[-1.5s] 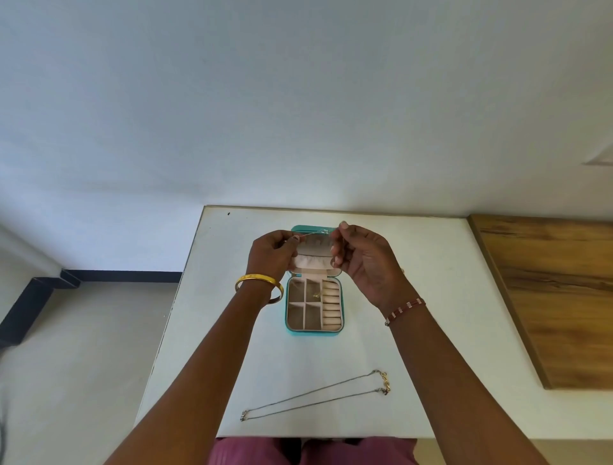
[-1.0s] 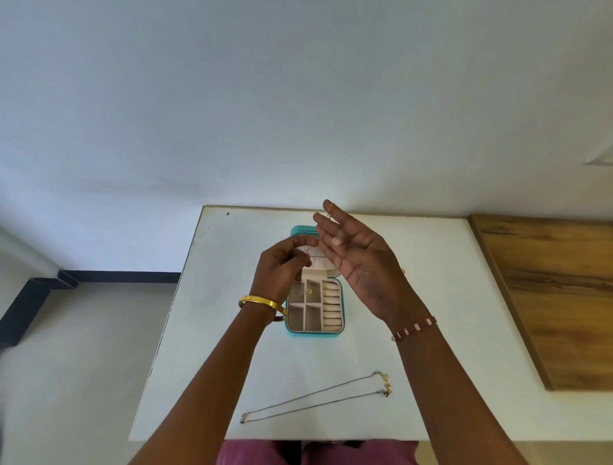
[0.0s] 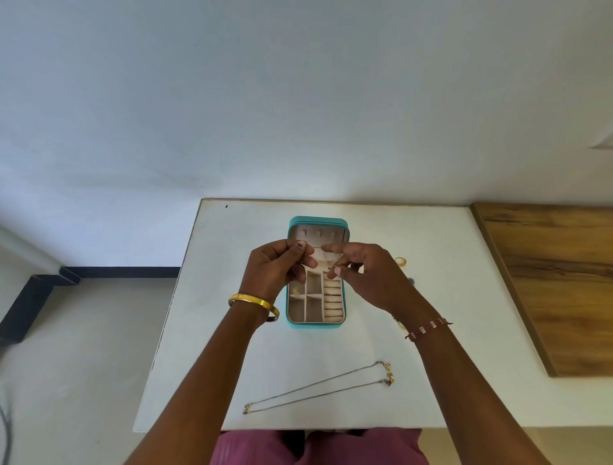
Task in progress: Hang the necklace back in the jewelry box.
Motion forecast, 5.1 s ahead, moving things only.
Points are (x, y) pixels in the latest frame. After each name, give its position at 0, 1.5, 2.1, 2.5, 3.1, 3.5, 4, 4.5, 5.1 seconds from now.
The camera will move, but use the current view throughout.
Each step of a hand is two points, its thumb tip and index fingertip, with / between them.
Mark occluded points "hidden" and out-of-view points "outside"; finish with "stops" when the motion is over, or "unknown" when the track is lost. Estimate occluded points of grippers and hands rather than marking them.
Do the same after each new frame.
thin gold pendant necklace: (321, 261) (317, 259) (317, 267) (316, 270) (326, 239) (329, 238) (329, 234) (324, 240) (322, 248)
left hand: (300, 243)/(314, 247) (301, 246)/(310, 261) (292, 241)/(303, 251) (304, 256)/(314, 266) (314, 234)/(318, 238) (319, 234)/(313, 228) (321, 232)/(315, 229) (312, 233)/(305, 230) (312, 234)/(308, 233)
right hand: (334, 266)/(320, 248) (325, 251)/(322, 267) (324, 251)/(316, 253) (324, 244)/(320, 240) (343, 236)/(347, 237) (344, 231)/(348, 232) (342, 230)/(345, 230) (338, 229)/(341, 224) (336, 229)/(341, 226)

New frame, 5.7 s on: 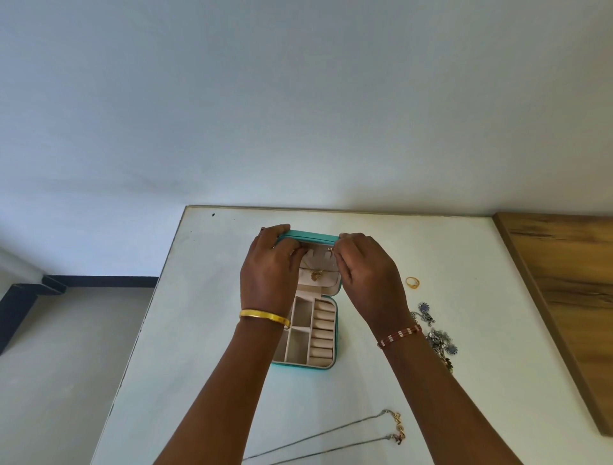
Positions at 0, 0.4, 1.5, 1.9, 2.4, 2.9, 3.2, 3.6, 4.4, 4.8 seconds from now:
left hand: (300, 252)/(298, 248) (300, 251)/(290, 243) (297, 250)/(294, 227) (298, 249)/(291, 227) (296, 251)/(296, 233) (298, 254)/(301, 235) (297, 254)/(303, 234) (298, 256)/(302, 236) (292, 260)/(296, 230) (300, 259)/(291, 227)
right hand: (339, 249)/(337, 247) (337, 261)/(335, 248) (334, 256)/(336, 249) (330, 252)/(334, 248) (337, 243)/(341, 244) (335, 244)/(341, 246) (340, 246)/(342, 252) (342, 247)/(345, 253) (337, 243)/(342, 228) (334, 248)/(339, 234)

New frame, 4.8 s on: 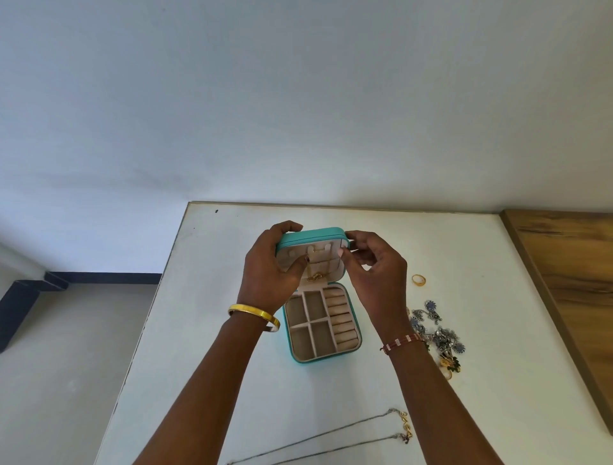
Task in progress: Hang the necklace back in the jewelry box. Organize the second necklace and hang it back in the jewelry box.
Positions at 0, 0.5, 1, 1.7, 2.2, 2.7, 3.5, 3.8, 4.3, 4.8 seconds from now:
dark chain necklace with gold beads: (328, 440) (328, 440) (328, 440) (357, 450) outside hidden hidden hidden hidden hidden
left hand: (305, 255)/(296, 223) (280, 276)/(257, 242) (279, 384)/(279, 350) (350, 431)/(364, 399) outside unknown
right hand: (340, 245)/(345, 230) (362, 274)/(363, 261) (399, 417)/(400, 389) (377, 426)/(376, 440) outside unknown

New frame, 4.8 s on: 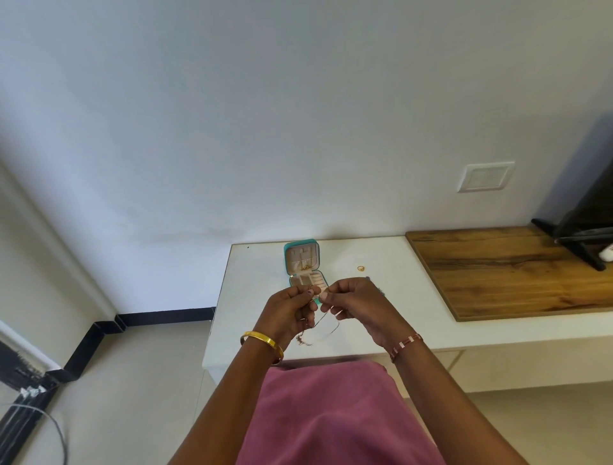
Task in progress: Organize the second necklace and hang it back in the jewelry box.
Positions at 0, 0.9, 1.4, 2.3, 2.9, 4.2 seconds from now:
dark chain necklace with gold beads: (318, 324) (321, 310) (302, 289) (308, 343) (298, 318) (303, 258)
left hand: (311, 293)/(322, 292) (294, 278)/(301, 286) (284, 269)/(291, 275) (291, 293)/(308, 310) (304, 278)/(311, 290) (294, 254)/(298, 256)
right hand: (318, 295)/(319, 299) (312, 281)/(319, 301) (330, 274)/(326, 280) (308, 317)/(296, 313) (313, 285)/(298, 272) (308, 255)/(308, 256)

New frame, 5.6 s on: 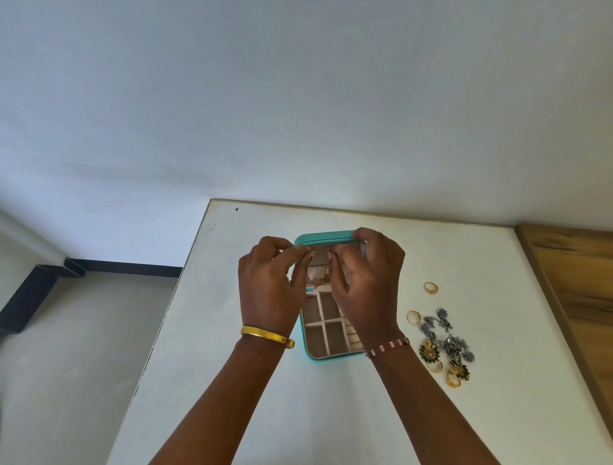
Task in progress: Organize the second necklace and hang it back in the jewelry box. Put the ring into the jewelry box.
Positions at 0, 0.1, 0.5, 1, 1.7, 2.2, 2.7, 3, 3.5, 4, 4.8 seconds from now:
dark chain necklace with gold beads: (319, 271) (316, 273) (314, 273) (314, 275) (307, 277) (312, 287) stops
gold ring: (414, 317) (414, 317) (414, 317) (414, 317) (414, 317) (414, 317) (414, 317) (414, 317) (414, 317) (414, 317) (391, 342)
left hand: (309, 260)/(303, 250) (306, 259)/(300, 247) (305, 253)/(301, 242) (304, 251)/(300, 242) (296, 246)/(300, 224) (295, 249)/(295, 224) (287, 283)/(285, 261) (288, 285)/(287, 262) (270, 342)/(279, 328) (381, 387)/(401, 382) (374, 356)/(376, 341)
right hand: (337, 249)/(342, 247) (331, 250)/(335, 248) (327, 245)/(333, 240) (326, 247)/(331, 242) (324, 250)/(328, 246) (338, 253)/(349, 232) (352, 277)/(354, 260) (351, 281)/(354, 264) (389, 341)/(387, 332) (452, 354)/(447, 346) (398, 337)/(397, 338)

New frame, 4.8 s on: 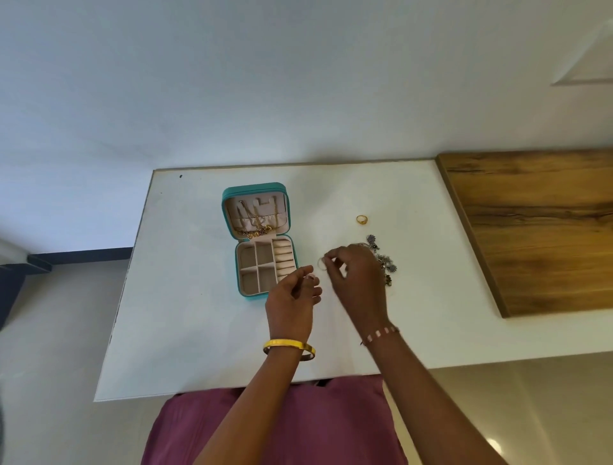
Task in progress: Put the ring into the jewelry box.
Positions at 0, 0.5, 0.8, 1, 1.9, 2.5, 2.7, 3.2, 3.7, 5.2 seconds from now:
teal jewelry box: (262, 239) (262, 239) (262, 239) (262, 239) (286, 272) stops
gold ring: (323, 264) (293, 283) (290, 299) (304, 262) (298, 278) stops
gold ring: (362, 220) (362, 220) (362, 220) (362, 220) (362, 220) (362, 220) (362, 220) (349, 237) (332, 260) (301, 287)
left hand: (307, 275)/(310, 265) (284, 287)/(288, 278) (274, 303)/(279, 292) (245, 297)/(247, 283) (264, 322)/(254, 295) (265, 321)/(253, 296) (261, 311)/(253, 289) (318, 284)/(326, 273) (300, 293)/(303, 275) (269, 328)/(263, 300)
right hand: (327, 258)/(327, 260) (296, 285)/(294, 277) (297, 298)/(294, 288) (307, 262)/(304, 256) (307, 278)/(302, 271) (311, 284)/(302, 274) (343, 255)/(336, 246) (371, 225)/(365, 223) (333, 258)/(329, 261) (323, 306)/(313, 301)

